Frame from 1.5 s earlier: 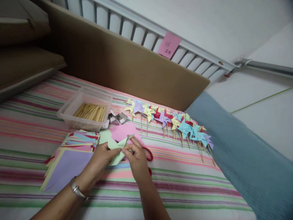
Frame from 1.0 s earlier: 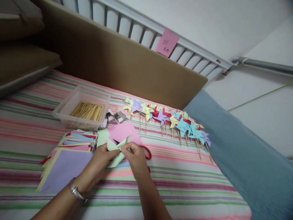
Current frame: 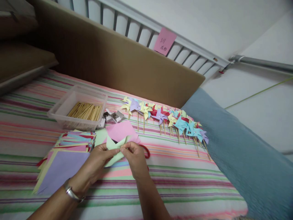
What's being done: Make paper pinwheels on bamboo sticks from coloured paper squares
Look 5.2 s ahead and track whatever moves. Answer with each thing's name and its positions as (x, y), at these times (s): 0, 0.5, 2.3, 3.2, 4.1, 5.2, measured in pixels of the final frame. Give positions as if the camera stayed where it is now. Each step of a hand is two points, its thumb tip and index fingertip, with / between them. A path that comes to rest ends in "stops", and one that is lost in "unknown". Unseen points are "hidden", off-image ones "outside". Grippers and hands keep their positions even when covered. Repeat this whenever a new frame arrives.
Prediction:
light green paper pinwheel: (115, 150) (115, 150) (100, 147) (121, 154) (118, 152) (118, 151)
bamboo stick: hidden hidden (112, 103) (129, 141) (120, 144) (120, 144)
left hand: (122, 149)/(122, 146) (122, 149)/(123, 145) (103, 145)/(103, 145) (117, 151)/(120, 151) (112, 146)/(116, 146) (113, 145)/(116, 146)
right hand: (121, 148)/(121, 150) (122, 148)/(121, 149) (111, 104)/(110, 106) (131, 143)/(127, 143) (124, 145)/(121, 145) (124, 146)/(121, 144)

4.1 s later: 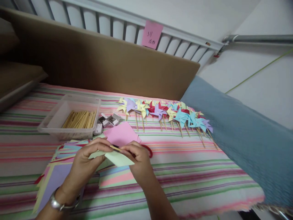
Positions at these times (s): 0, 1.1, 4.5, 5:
right hand: (120, 149)/(117, 150) (121, 150)/(117, 149) (119, 156)/(116, 145) (119, 157)/(116, 146)

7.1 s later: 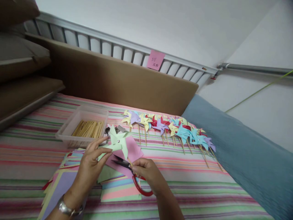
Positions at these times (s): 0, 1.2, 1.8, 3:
light green paper pinwheel: (118, 142) (117, 146) (118, 155) (113, 156)
bamboo stick: (129, 165) (129, 165) (136, 165) (128, 166)
left hand: (110, 152)/(112, 151) (117, 158)/(118, 153) (109, 158)/(110, 145) (110, 161)/(109, 164)
right hand: (132, 167)/(132, 170) (131, 170)/(132, 172) (143, 171)/(141, 171) (136, 172)/(135, 174)

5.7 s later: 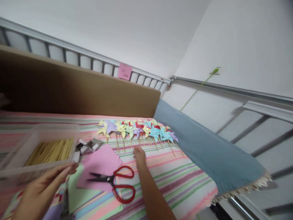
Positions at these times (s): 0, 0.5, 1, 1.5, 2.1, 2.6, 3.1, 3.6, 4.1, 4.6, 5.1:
purple paper square: (54, 212) (54, 212) (54, 212) (54, 212) (69, 186) (73, 185) (79, 184) (80, 179) (76, 174) (92, 174) (81, 174)
yellow paper square: hidden hidden hidden outside (44, 197) (73, 169) (47, 198) outside stops
left hand: (67, 168)/(71, 166) (36, 169)/(40, 169) outside outside (55, 169)/(58, 166) (70, 174)/(65, 187) (37, 190)/(34, 197) (76, 186)/(84, 186) (82, 174)/(80, 167) (95, 174)/(95, 172) (85, 172)/(86, 168)
right hand: (134, 147)/(134, 146) (105, 177)/(102, 173) (67, 217)/(64, 211) (57, 218)/(60, 218) (98, 174)/(102, 175) (102, 172)/(104, 173) (105, 170)/(108, 169) (104, 171)/(107, 171) (114, 173)/(112, 169) (106, 173)/(105, 175) (116, 177)/(113, 171)

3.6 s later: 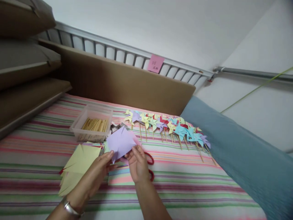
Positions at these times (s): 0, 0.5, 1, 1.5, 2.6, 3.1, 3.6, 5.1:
purple paper square: (121, 143) (116, 141) (127, 144) (119, 141) (108, 138) (105, 138) (110, 140) (129, 165)
red-handled scissors: (142, 162) (142, 162) (142, 162) (136, 159) (151, 156) (133, 174) (131, 175) (143, 159)
left hand: (114, 150)/(118, 152) (116, 144)/(114, 140) (125, 147)/(124, 147) (118, 143)/(118, 142) (109, 138)/(109, 133) (107, 138)/(108, 136) (110, 142)/(111, 139) (129, 167)/(131, 166)
right hand: (132, 147)/(134, 148) (138, 153)/(137, 149) (133, 150)/(131, 151) (139, 157)/(137, 152) (153, 162)/(153, 147) (131, 182)/(127, 177) (126, 181)/(124, 181) (138, 165)/(136, 154)

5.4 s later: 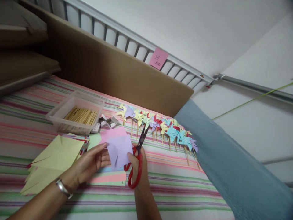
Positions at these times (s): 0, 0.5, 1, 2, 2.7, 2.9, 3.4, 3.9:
purple paper square: (119, 151) (106, 148) (94, 139) (95, 140) (106, 160) (111, 168) (112, 151) (93, 139)
red-handled scissors: (138, 151) (126, 153) (115, 174) (112, 175) (136, 156) (131, 158) (132, 151) (114, 174)
left hand: (109, 145)/(111, 147) (108, 145)/(110, 142) (95, 138)/(96, 136) (97, 139)/(97, 138) (108, 160)/(110, 159) (112, 167)/(115, 165) (115, 151)/(117, 146) (94, 136)/(95, 134)
right hand: (129, 153)/(133, 145) (117, 156)/(120, 149) (106, 180)/(106, 178) (103, 181)/(103, 181) (126, 163)/(129, 151) (123, 165)/(124, 154) (123, 154)/(126, 148) (106, 179)/(106, 177)

